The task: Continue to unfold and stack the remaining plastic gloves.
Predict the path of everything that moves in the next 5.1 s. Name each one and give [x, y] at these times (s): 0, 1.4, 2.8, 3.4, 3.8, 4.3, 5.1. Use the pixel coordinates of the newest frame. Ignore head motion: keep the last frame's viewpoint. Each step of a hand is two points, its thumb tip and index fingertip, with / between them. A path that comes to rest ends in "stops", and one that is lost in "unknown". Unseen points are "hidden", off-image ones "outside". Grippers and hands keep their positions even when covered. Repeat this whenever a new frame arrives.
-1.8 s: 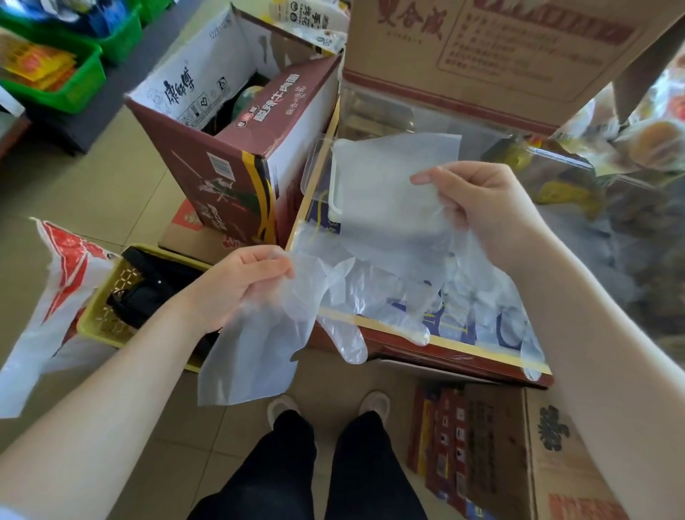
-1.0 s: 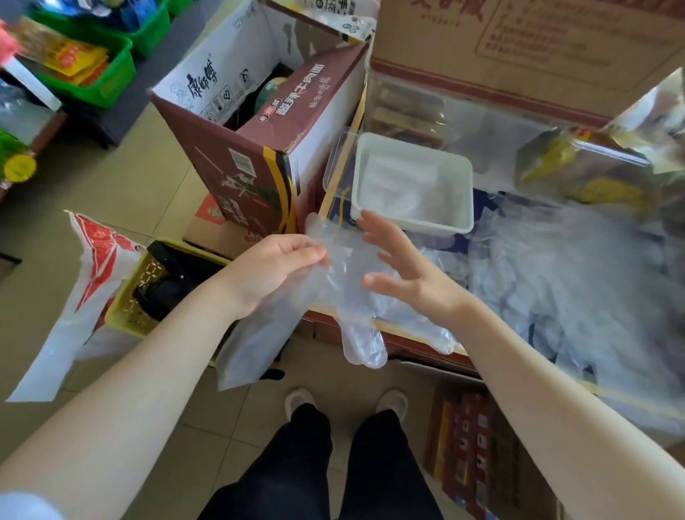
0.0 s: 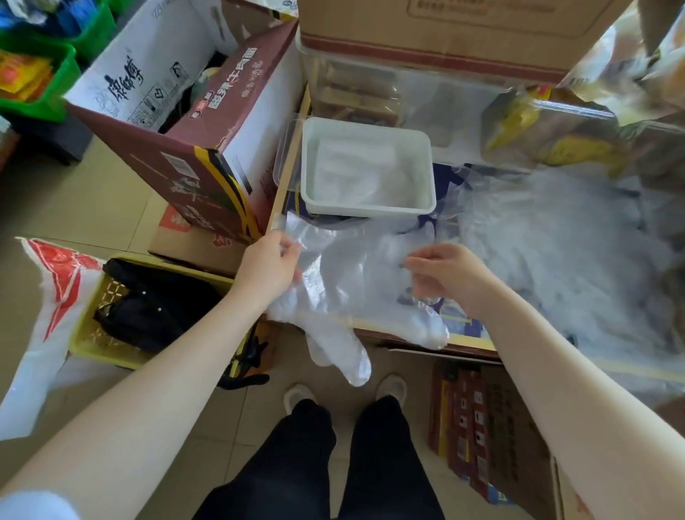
clear plastic glove: [353, 284] [314, 282] [329, 282] [341, 284] [333, 266] [326, 279] [329, 304]
left hand: [297, 237]/[297, 246] [301, 313]/[317, 317] [305, 331]/[313, 337] [301, 337]/[309, 340] [333, 341]/[324, 349] [311, 318]/[322, 343] [285, 309]/[294, 333]
right hand: [400, 258]/[406, 266] [317, 256]/[318, 219] [349, 278]/[356, 287] [373, 235]/[376, 241] [347, 308]/[350, 313] [316, 304]/[323, 306] [331, 239]/[333, 241]

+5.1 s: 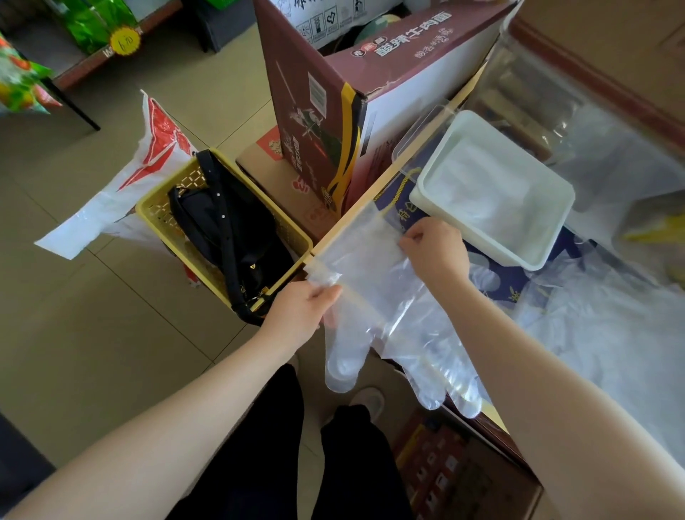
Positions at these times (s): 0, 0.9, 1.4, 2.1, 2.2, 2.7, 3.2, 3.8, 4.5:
clear plastic glove: [385, 300] [377, 285] [395, 281] [424, 285] [437, 295] [437, 295] [437, 295] [437, 295] hidden
clear plastic glove: hidden hidden hidden hidden hidden hidden [603, 346] [574, 330] [390, 291]
left hand: [338, 280]/[331, 306] [359, 242]/[338, 226] [363, 239]/[359, 207] [354, 242]/[366, 230] [351, 249]/[366, 237] [529, 326]/[534, 319] [606, 314]/[624, 321] [557, 232]/[581, 251] [350, 276]/[345, 259]
right hand: [413, 239]/[412, 242] [389, 235]/[394, 218] [447, 272]/[443, 241] [458, 304]/[496, 277] [476, 303]/[494, 281] [614, 354]/[604, 355] [609, 378]/[594, 378] [603, 279]/[557, 282] [427, 237]/[402, 231]

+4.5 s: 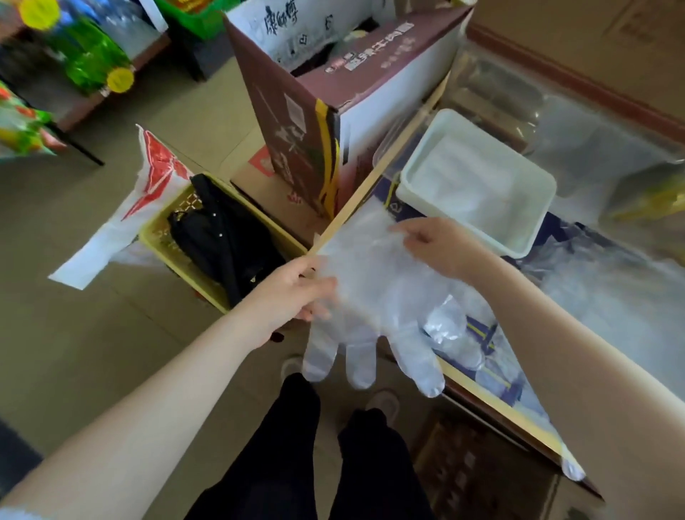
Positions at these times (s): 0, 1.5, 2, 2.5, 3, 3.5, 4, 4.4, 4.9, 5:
clear plastic glove: [380, 289] [420, 272] [399, 284] [384, 278] [386, 271] [392, 280] [398, 283] [393, 269] [393, 280] [393, 281]
left hand: [339, 279]/[334, 263] [424, 207]/[432, 208] [356, 231]/[351, 232] [360, 224]/[353, 230] [363, 226]/[359, 228] [385, 274]/[402, 243] [382, 268]/[394, 237] [346, 315]/[356, 318] [377, 304]/[378, 307] [380, 305]/[378, 308]
right hand: [411, 235]/[388, 231] [434, 280]/[451, 287] [459, 287]/[467, 298] [403, 276]/[424, 253] [399, 275]/[446, 241] [370, 291]/[430, 245] [382, 315]/[402, 294] [377, 327]/[384, 295] [395, 336]/[391, 312] [398, 334]/[393, 314]

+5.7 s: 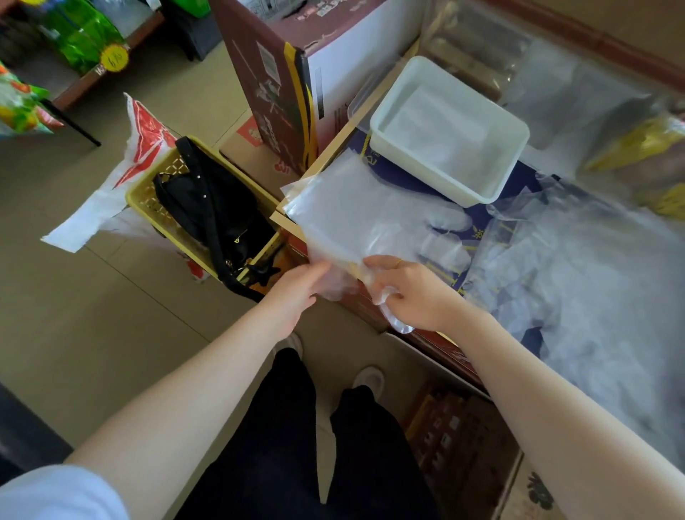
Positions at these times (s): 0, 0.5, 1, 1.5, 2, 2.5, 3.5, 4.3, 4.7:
clear plastic glove: [359, 223] [363, 238] [310, 231] [337, 230] [366, 211] [364, 199] [390, 220] stops
left hand: [329, 258]/[326, 263] [333, 256]/[324, 174] [373, 181]/[370, 191] [341, 201]/[339, 202] [348, 166]/[339, 172] [352, 168]/[374, 153] [360, 243]/[383, 186] [546, 270]/[543, 256] [616, 257]/[601, 250]
right hand: [396, 294]/[375, 308] [421, 238]/[389, 240] [483, 175]/[468, 168] [415, 230]/[403, 234] [450, 204]/[457, 209] [370, 231]/[403, 196] [455, 237]/[486, 214] [576, 295]/[582, 287] [566, 306]/[564, 276]

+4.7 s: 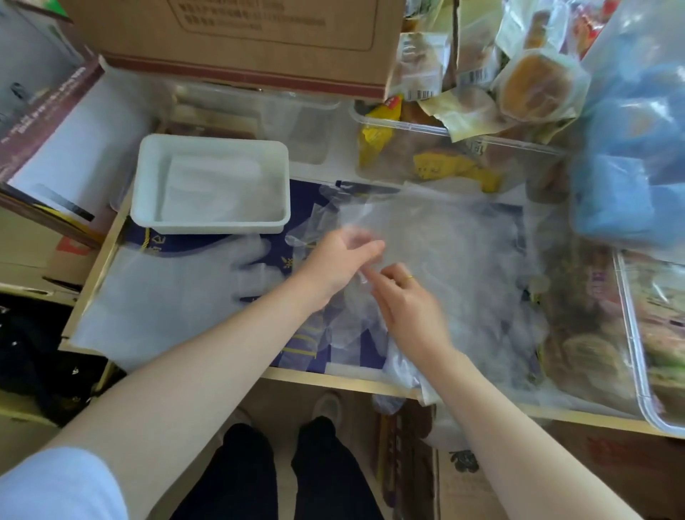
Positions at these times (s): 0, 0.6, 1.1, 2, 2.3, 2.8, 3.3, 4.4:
clear plastic glove: [401, 268] [279, 215] [96, 205] [90, 314] [107, 314] [139, 296] stops
clear plastic glove: hidden hidden hidden hidden hidden hidden [384, 276] [285, 241]
left hand: [383, 242]/[379, 238] [256, 215]/[266, 215] [117, 225]/[119, 213] [106, 267]/[110, 260] [148, 295]/[165, 266] [199, 340]/[198, 264] [252, 280]/[259, 268] [264, 226]/[260, 228]
right hand: [378, 297]/[362, 273] [358, 216]/[391, 179] [222, 191]/[219, 193] [165, 322]/[188, 275] [170, 324]/[197, 273] [265, 290]/[286, 263] [382, 264]/[390, 265] [317, 218]/[313, 222]

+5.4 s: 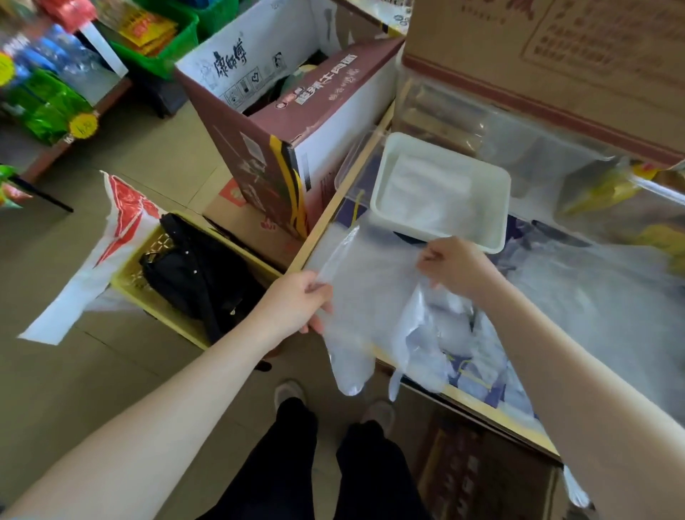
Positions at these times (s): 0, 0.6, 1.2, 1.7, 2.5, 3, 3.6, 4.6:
clear plastic glove: [375, 295] [356, 294] [402, 301] [402, 301] [402, 301] [402, 301] hidden hidden
clear plastic glove: hidden hidden hidden [561, 324] [592, 296] [485, 253] [390, 302] [364, 292]
left hand: [331, 283]/[337, 294] [316, 266]/[308, 279] [379, 315]/[371, 269] [442, 306]/[432, 282] [560, 253]/[575, 242] [431, 235]/[430, 233] [354, 262]/[355, 269] [350, 293]/[364, 276]
right hand: [425, 265]/[430, 277] [362, 293]/[377, 255] [403, 313]/[430, 275] [550, 311]/[557, 310] [586, 312]/[595, 286] [520, 239]/[529, 247] [394, 267]/[403, 281] [344, 308]/[374, 260]

